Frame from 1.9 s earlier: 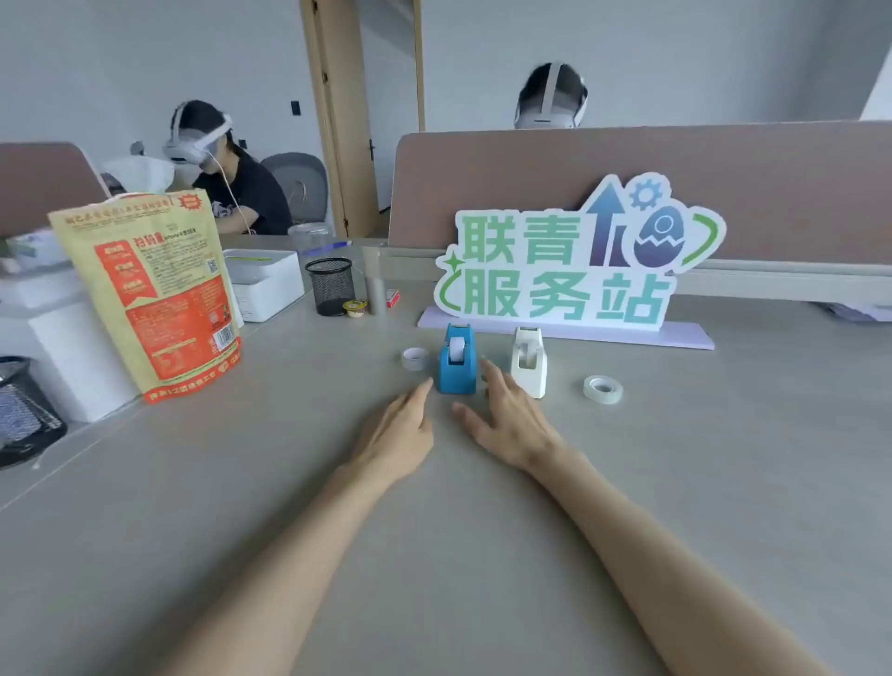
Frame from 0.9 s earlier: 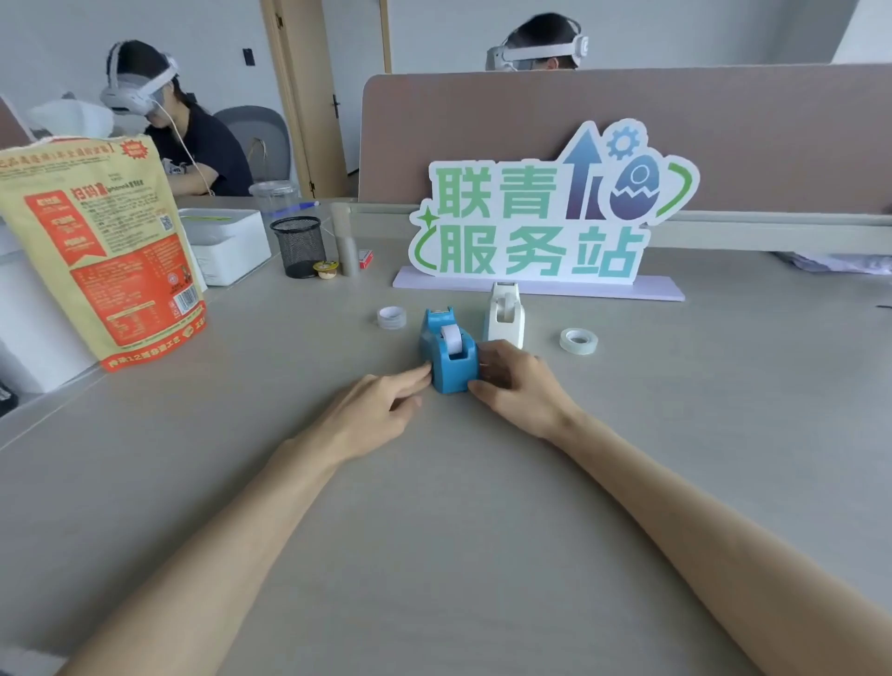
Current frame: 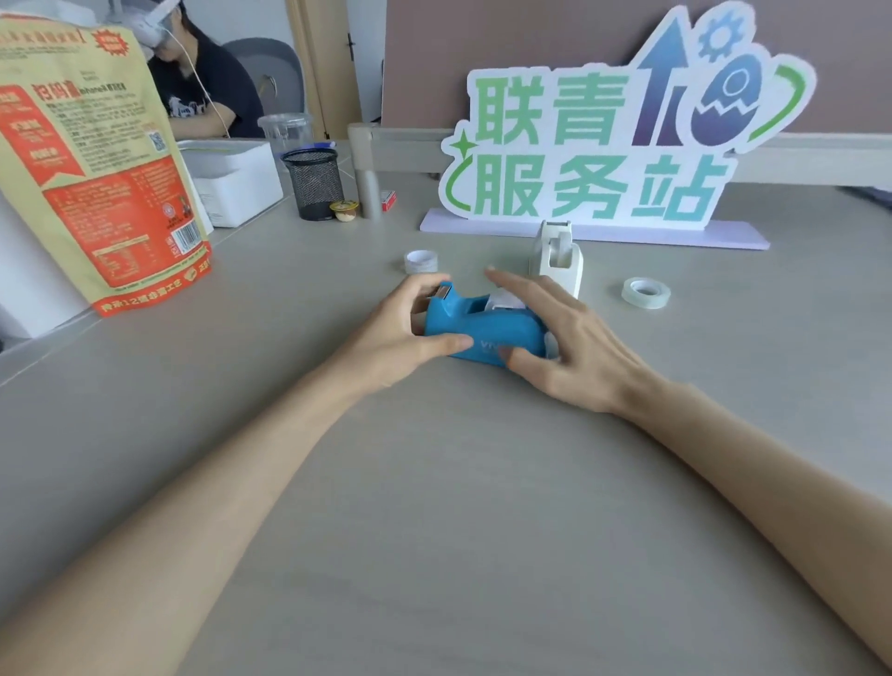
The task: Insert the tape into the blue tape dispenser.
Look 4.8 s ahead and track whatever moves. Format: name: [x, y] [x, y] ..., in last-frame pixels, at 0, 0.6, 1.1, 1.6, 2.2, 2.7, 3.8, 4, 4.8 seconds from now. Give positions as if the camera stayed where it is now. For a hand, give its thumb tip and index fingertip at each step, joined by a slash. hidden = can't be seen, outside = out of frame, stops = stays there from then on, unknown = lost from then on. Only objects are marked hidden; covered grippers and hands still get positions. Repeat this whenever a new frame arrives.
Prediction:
blue tape dispenser: [485, 330] [478, 325] [489, 329] [481, 302] [489, 298] stops
wide empty tape core: [505, 302] [504, 300] [503, 297] [501, 326] [495, 327] [499, 323] [487, 339] [474, 347] [474, 347]
white square tape spindle: hidden hidden hidden [500, 329] [493, 339] [488, 333] [453, 313] [464, 305] [494, 320]
left hand: [472, 342]/[452, 281] [467, 338]/[458, 282] [462, 339]/[457, 283] [475, 322]/[455, 260] [507, 370]/[455, 350] [493, 344]/[466, 339] [451, 320]/[444, 307] [451, 320]/[450, 298] [405, 299]/[401, 282]
right hand: [508, 348]/[491, 274] [486, 321]/[488, 311] [511, 287]/[496, 285] [506, 319]/[508, 307] [504, 333]/[531, 326] [501, 336]/[550, 346] [490, 354]/[501, 353] [499, 335]/[501, 327] [501, 313]/[515, 298]

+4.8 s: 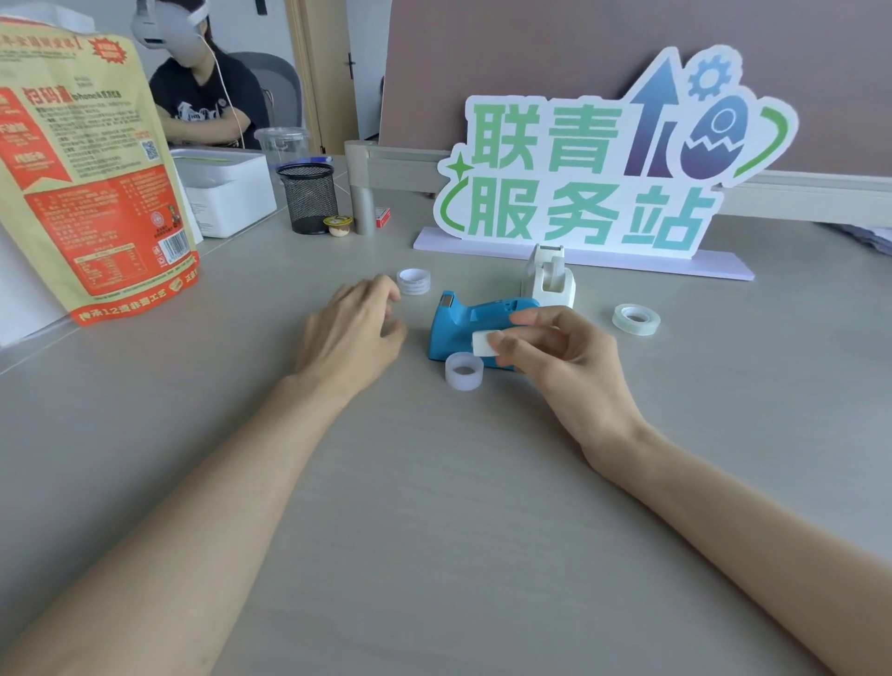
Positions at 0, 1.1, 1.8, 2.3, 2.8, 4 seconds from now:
clear tape roll with printed core: [414, 282] [451, 269] [472, 311] [485, 315] [496, 324] [510, 307]
white square tape spindle: [486, 343] [495, 329] [494, 325] [500, 326] [504, 332] [506, 318]
left hand: [396, 318]/[393, 300] [431, 255]/[443, 268] [477, 309]/[489, 315] [479, 318]/[487, 320] [481, 316]/[501, 314] [464, 298]/[472, 312]
right hand: [494, 337]/[508, 321] [502, 337]/[508, 317] [505, 338]/[499, 318] [495, 337]/[507, 321] [487, 340]/[515, 320] [512, 310]/[518, 276]

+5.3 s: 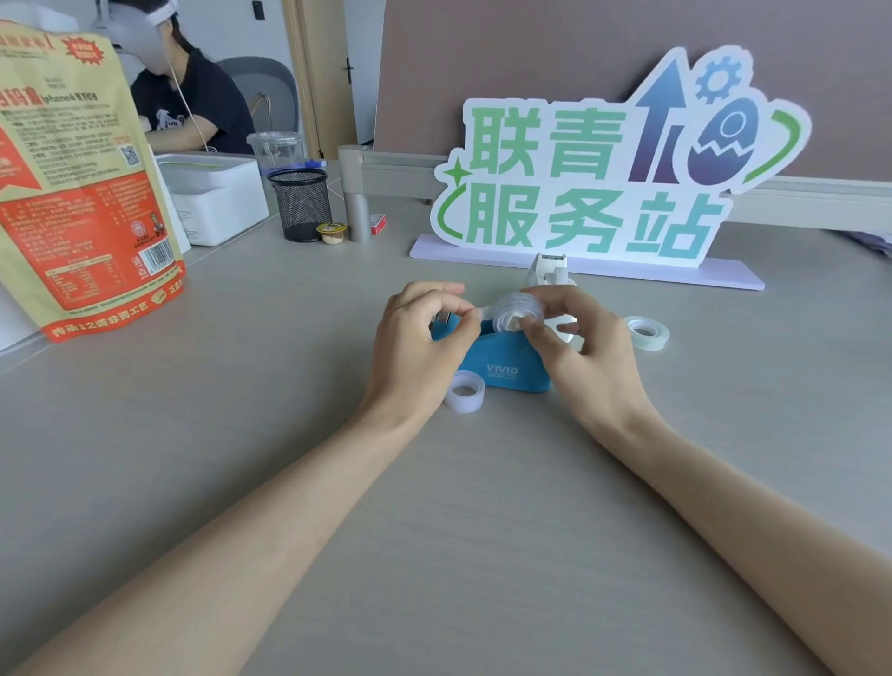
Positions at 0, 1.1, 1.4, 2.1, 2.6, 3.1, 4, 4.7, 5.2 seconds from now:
blue tape dispenser: [499, 361] [499, 361] [499, 361] [499, 361] [499, 361] [499, 361] [499, 361] [480, 341] [465, 317]
clear tape roll with printed core: [517, 314] [508, 320] [507, 320] [507, 319] [507, 319] [507, 320] [506, 319] [496, 316] [470, 295]
left hand: [473, 314]/[476, 319] [482, 318]/[482, 325] [460, 307]/[466, 314] [409, 298]/[413, 308] [407, 298]/[411, 311] [413, 307]/[414, 330] [421, 330]/[421, 325] [407, 328]/[440, 322] [442, 335]/[438, 348]
right hand: [527, 315]/[517, 305] [546, 330]/[512, 315] [543, 323]/[516, 310] [539, 331]/[515, 296] [536, 330]/[520, 295] [535, 329]/[521, 296] [531, 333]/[517, 290] [503, 364]/[493, 321] [478, 334]/[486, 287]

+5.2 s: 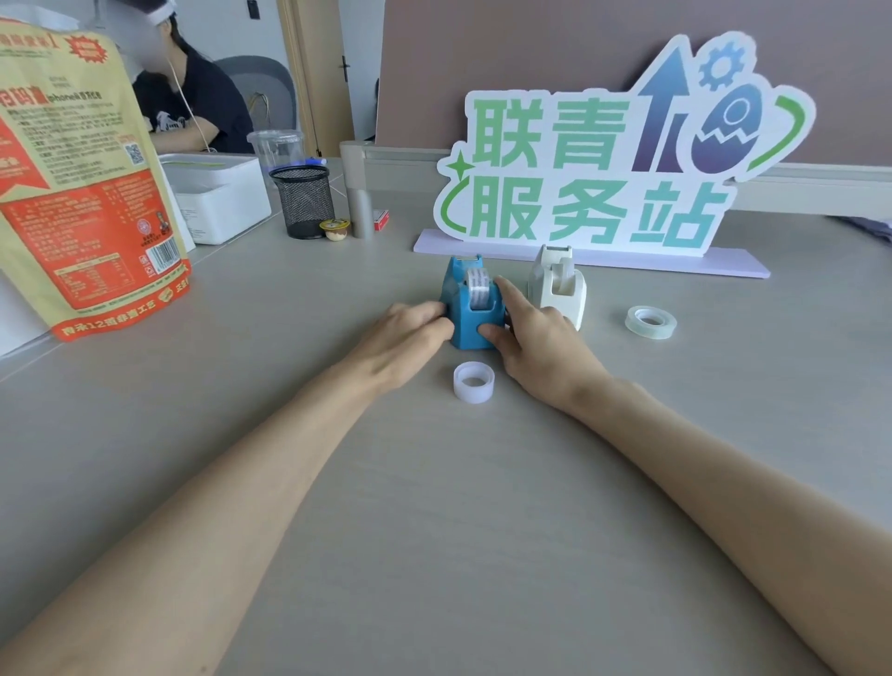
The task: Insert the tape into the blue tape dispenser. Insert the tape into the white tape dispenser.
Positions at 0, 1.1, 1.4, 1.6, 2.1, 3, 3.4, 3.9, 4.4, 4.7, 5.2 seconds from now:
blue tape dispenser: [474, 308] [477, 284] stops
white tape dispenser: [559, 287] [559, 287] [559, 287] [559, 287] [567, 293] [565, 394] [559, 393] [558, 398] [562, 403] [565, 407] [579, 395]
wide empty tape core: [474, 382] [439, 356] [421, 302] [420, 297] [418, 285] stops
clear tape roll with printed core: [478, 287] [472, 265] stops
narrow empty tape core: [564, 276] [564, 276] [565, 276] [565, 277] [566, 277] [570, 352] [565, 356] [567, 355] [558, 356] [555, 358] [596, 333]
left hand: [450, 327]/[446, 341] [457, 355]/[456, 324] [407, 309]/[413, 294] [416, 296]/[421, 275] [426, 324]/[408, 285] [544, 415]/[520, 310] [539, 413]/[519, 320] [532, 414]/[517, 324] [537, 414]/[518, 323] [534, 414]/[515, 332] [544, 404]/[512, 328]
right hand: [485, 326]/[493, 279] [527, 349]/[496, 321] [523, 329]/[513, 308] [538, 306]/[546, 264] [545, 310]/[570, 281] [570, 385]/[570, 301] [554, 397]/[552, 340] [560, 343]/[543, 348] [558, 352]/[544, 350] [555, 350]/[541, 354] [597, 311]/[573, 305]

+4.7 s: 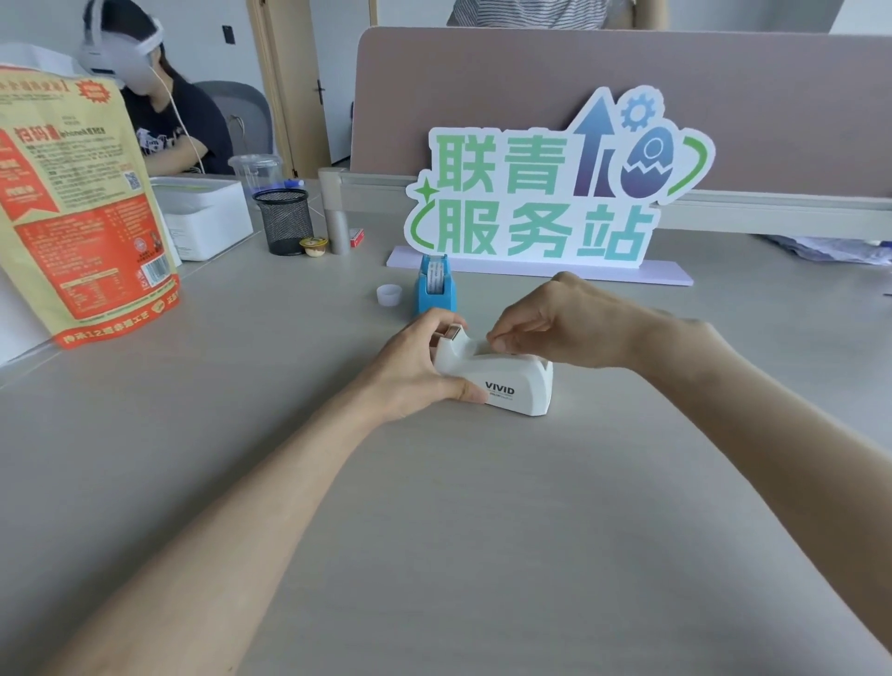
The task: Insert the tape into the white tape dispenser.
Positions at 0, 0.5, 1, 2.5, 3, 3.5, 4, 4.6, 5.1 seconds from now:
white tape dispenser: [496, 376] [509, 369] [527, 348] stops
greenish clear tape roll: [591, 321] [591, 321] [591, 321] [594, 331] [582, 329] [571, 344] [567, 350] stops
narrow empty tape core: [499, 347] [530, 326] [554, 379] [563, 391] stops
white square tape spindle: hidden [526, 334] [554, 381] [529, 377] [548, 336] [558, 345] [556, 350] stops
left hand: [486, 397]/[470, 329] [495, 389]/[469, 327] [506, 389]/[484, 303] [534, 386]/[523, 368] [551, 352]/[545, 326] [556, 357]/[545, 338] [563, 360]/[546, 348] stops
right hand: [501, 342]/[490, 347] [532, 310]/[514, 305] [571, 365]/[565, 356] [593, 352]/[585, 326] [601, 355]/[596, 328] [603, 366]/[577, 340] [588, 370]/[574, 351] [586, 368]/[576, 352] [582, 376]/[573, 364]

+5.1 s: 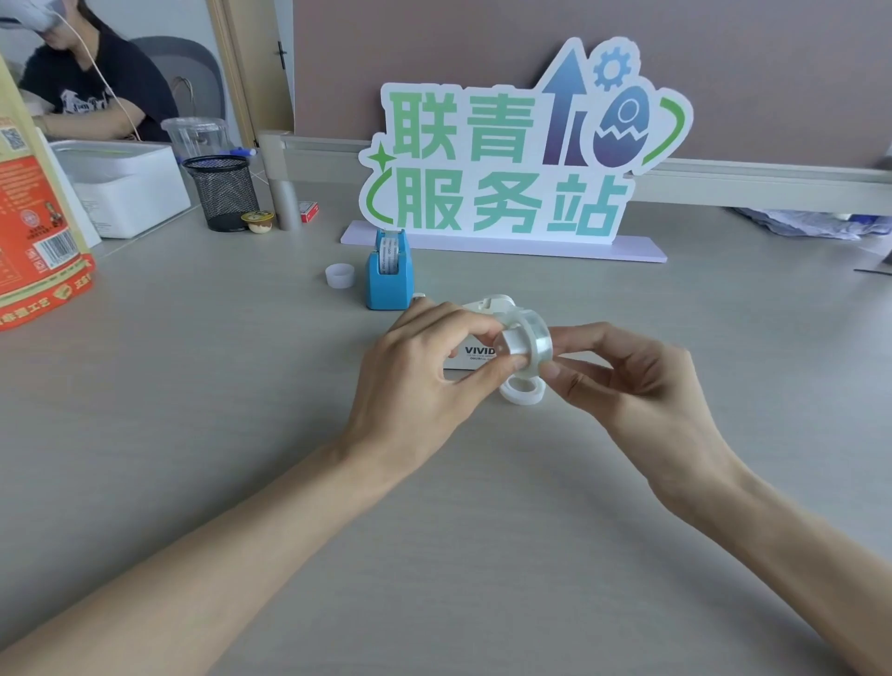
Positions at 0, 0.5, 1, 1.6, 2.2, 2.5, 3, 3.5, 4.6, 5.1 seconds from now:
greenish clear tape roll: [528, 342] [538, 345] [530, 349] [533, 352] [540, 341] [540, 348] [540, 338] [493, 286] [484, 307] [482, 308]
white square tape spindle: [514, 342] [540, 348] [536, 353] [539, 356] [544, 347] [539, 336] [542, 332] [495, 291] [485, 313] [483, 314]
left hand: [521, 350]/[502, 339] [533, 353]/[506, 284] [529, 352]/[517, 354] [530, 352]/[512, 361] [528, 344]/[510, 336] [526, 349]/[505, 355] [503, 342]/[506, 347] [437, 291]/[440, 302] [439, 311]/[440, 316] [440, 311]/[439, 314]
right hand: [546, 368]/[536, 354] [547, 354]/[540, 344] [543, 372]/[533, 338] [535, 365]/[538, 340] [539, 357]/[542, 331] [542, 370]/[536, 343] [555, 341]/[562, 317] [508, 291]/[496, 254] [511, 311]/[490, 291] [514, 307]/[488, 294]

